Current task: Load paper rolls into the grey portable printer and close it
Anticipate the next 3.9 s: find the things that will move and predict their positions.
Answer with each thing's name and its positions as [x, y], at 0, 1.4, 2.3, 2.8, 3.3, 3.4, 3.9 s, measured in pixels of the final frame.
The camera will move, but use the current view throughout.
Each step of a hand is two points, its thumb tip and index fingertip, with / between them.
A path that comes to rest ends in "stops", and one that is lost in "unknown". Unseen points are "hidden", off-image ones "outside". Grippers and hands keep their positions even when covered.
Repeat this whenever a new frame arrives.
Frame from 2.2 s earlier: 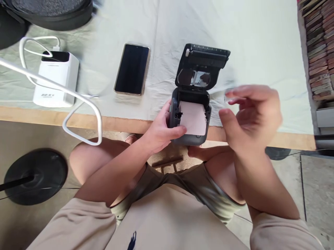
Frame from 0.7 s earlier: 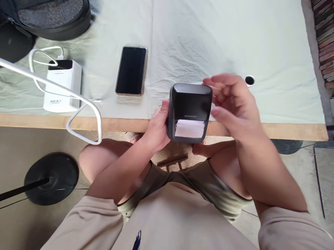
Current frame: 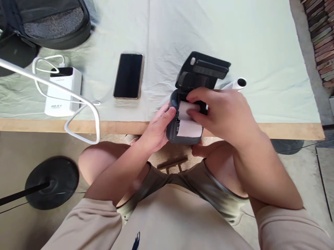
white paper roll with narrow core: [189, 114] [208, 97] stops
white paper roll with wide core: [235, 85] [239, 86] [190, 102] [194, 108] [200, 107] [200, 110] [183, 112]
left hand: [178, 102]/[185, 103] [173, 93]/[179, 103] [176, 99]/[181, 101] [176, 99]/[183, 102] [178, 102]/[185, 102] stops
right hand: [190, 110]/[189, 103] [227, 88]/[243, 63] [199, 109]/[185, 98] [200, 111]/[188, 99] [200, 110]/[200, 108] [199, 110]/[199, 110] [185, 126]/[183, 126]

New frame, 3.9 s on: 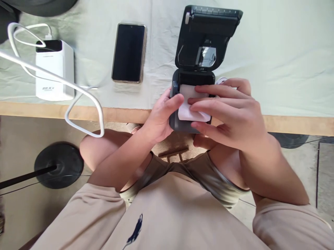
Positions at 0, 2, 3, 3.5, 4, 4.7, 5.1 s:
grey portable printer: [192, 101] [169, 87] [189, 96] [183, 98] [181, 94] stops
white paper roll with narrow core: [221, 81] [221, 83] hidden hidden [211, 81] [214, 80] [251, 79]
white paper roll with wide core: [193, 99] [166, 110] [184, 116] [190, 96] [294, 55] [248, 73] [248, 73]
left hand: [188, 88]/[191, 90] [140, 67]/[169, 65] [170, 80]/[180, 83] [177, 81]/[183, 83] [170, 82]/[178, 83] [171, 83]/[181, 81] [171, 82]/[180, 81]
right hand: [194, 115]/[191, 116] [218, 96]/[215, 79] [194, 106]/[188, 76] [190, 94]/[192, 87] [269, 71]/[280, 50] [205, 93]/[211, 75] [252, 89]/[238, 72]

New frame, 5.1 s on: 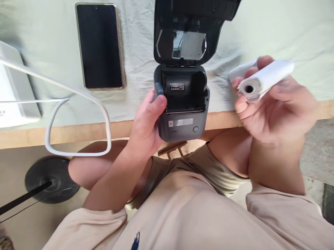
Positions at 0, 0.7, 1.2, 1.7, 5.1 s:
white paper roll with narrow core: [266, 78] [191, 100] [181, 89] [180, 108] [225, 88]
left hand: [165, 88]/[175, 85] [174, 91]/[176, 89] [167, 86]/[173, 86] [189, 125]/[171, 93] unknown
right hand: [258, 84]/[242, 64] [200, 99]/[192, 102] [195, 87]/[189, 88] [200, 115]/[195, 122] [245, 70]/[265, 48]

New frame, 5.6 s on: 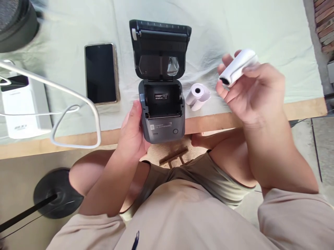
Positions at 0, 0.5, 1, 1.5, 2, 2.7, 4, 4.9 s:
grey portable printer: [162, 110] [163, 112] [156, 112] [162, 113] [163, 113] [165, 118] [156, 118] [158, 113]
white paper roll with wide core: [238, 68] [182, 104] [156, 110] [163, 123] [167, 132] [166, 135] [161, 109] [246, 66]
left hand: [124, 93]/[153, 95] [151, 105]/[155, 98] [147, 108]/[153, 100] [162, 128]/[153, 104] [152, 117]/[150, 100] [142, 98]/[152, 102] [135, 94]/[148, 103] [140, 95]/[151, 94]
right hand: [232, 72]/[234, 55] [181, 112]/[170, 105] [161, 128]/[160, 128] [196, 63]/[178, 18] [158, 118]/[134, 87] [172, 129]/[139, 100] [169, 93]/[170, 93] [239, 74]/[246, 67]

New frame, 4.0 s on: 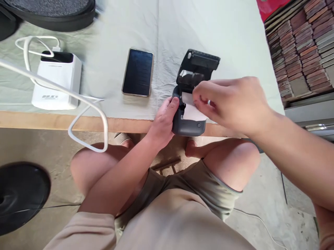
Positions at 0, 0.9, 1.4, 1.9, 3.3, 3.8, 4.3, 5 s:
grey portable printer: [189, 111] [190, 108] [189, 107] [191, 106] [191, 104] [190, 107] [193, 105] [193, 108]
white paper roll with narrow core: [217, 104] [217, 104] [217, 104] [220, 99] [194, 101] [193, 108] [202, 118] [198, 122]
white paper roll with wide core: [192, 106] [254, 89] [234, 90] stops
left hand: [187, 88]/[182, 100] [187, 90]/[184, 94] [179, 91]/[183, 96] [183, 90]/[183, 97] [197, 104]/[182, 97] [199, 116]/[180, 94] [202, 118]/[182, 89] [174, 94]/[186, 97]
right hand: [202, 95]/[200, 96] [248, 93]/[251, 91] [236, 99]/[242, 87] [209, 103]/[218, 89] [193, 114]/[189, 99] unknown

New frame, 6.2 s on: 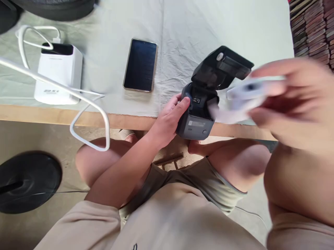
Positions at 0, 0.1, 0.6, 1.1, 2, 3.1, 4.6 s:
white paper roll with narrow core: [250, 94] [288, 98] [227, 99] [223, 105] stops
white paper roll with wide core: [245, 89] [245, 89] [245, 89] [248, 87] [204, 99] [200, 111] [200, 110]
left hand: [194, 90]/[192, 99] [193, 88]/[189, 102] [189, 89]/[188, 98] [187, 85]/[193, 95] [196, 101]/[187, 93] [202, 118]/[188, 96] [181, 90]/[189, 100]
right hand: [236, 113]/[239, 83] [264, 109]/[262, 85] [232, 100]/[250, 84] [239, 90]/[255, 72] [206, 105]/[203, 103] [235, 91]/[239, 51] [232, 98]/[232, 104]

